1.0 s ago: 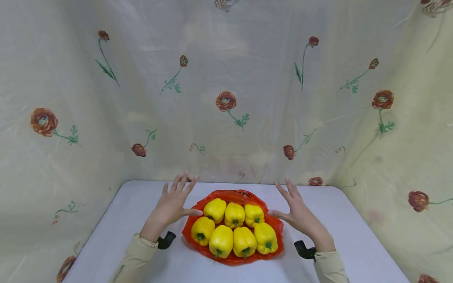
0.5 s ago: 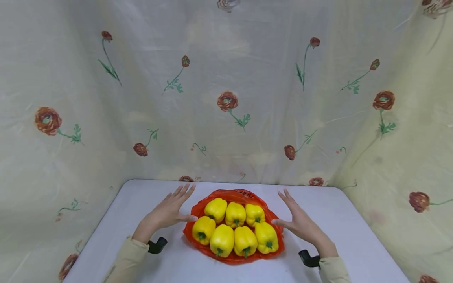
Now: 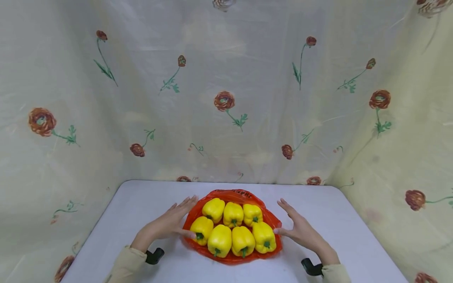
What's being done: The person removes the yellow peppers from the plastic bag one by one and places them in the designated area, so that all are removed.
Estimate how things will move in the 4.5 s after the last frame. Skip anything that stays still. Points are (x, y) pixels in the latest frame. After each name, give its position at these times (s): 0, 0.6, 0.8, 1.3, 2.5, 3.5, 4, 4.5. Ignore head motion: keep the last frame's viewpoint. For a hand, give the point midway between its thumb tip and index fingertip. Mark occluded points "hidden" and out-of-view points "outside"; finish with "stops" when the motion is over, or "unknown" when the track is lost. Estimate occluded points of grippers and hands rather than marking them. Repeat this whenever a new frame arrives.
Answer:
left hand: (204, 210) (206, 218) stops
right hand: (276, 209) (276, 213) (276, 215) (274, 214) (268, 221) (266, 227) stops

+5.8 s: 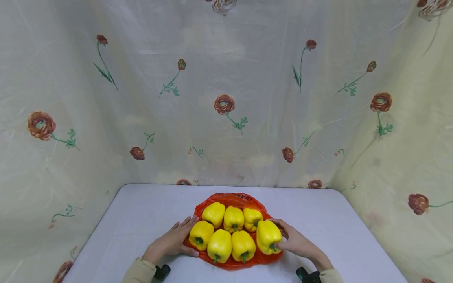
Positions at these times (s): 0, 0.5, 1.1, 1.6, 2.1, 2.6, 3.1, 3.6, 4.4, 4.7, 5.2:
yellow bell pepper: (269, 237) (270, 232) (275, 218) (281, 210) (282, 210) stops
right hand: (270, 225) (273, 221) (277, 209) (283, 201) (285, 202) (286, 205) (287, 206) (287, 206) (290, 205) stops

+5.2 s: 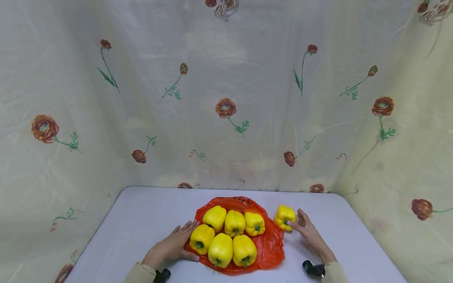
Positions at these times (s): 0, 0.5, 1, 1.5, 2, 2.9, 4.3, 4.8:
right hand: (294, 210) (294, 208) (289, 206) (278, 208) (267, 213) (252, 226) (246, 238) (247, 237)

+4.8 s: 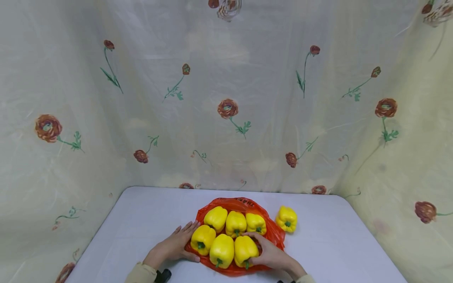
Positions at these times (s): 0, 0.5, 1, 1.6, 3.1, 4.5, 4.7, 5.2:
yellow bell pepper: (246, 251) (249, 243) (252, 239) (267, 227) (308, 221) (308, 227) stops
right hand: (248, 239) (251, 232) (254, 229) (268, 219) (308, 210) (309, 217) stops

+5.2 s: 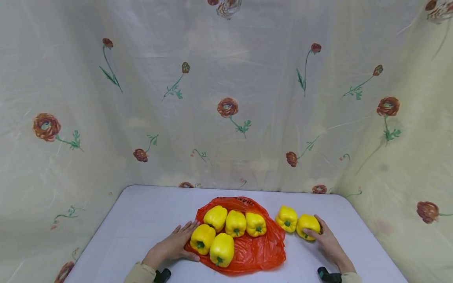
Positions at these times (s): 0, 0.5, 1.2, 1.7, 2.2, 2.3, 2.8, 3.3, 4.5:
right hand: (309, 215) (312, 215) (316, 212) (313, 205) (300, 203) (295, 204) (281, 208) (270, 212) (239, 228)

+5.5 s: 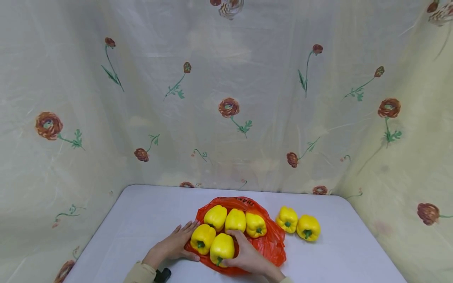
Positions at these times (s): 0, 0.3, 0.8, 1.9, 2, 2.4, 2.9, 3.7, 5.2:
yellow bell pepper: (222, 249) (223, 249) (224, 247) (231, 240) (233, 239) (243, 231) (263, 218) (302, 208) (338, 221)
right hand: (229, 238) (228, 239) (229, 238) (236, 230) (238, 229) (247, 221) (265, 211) (303, 201) (339, 211)

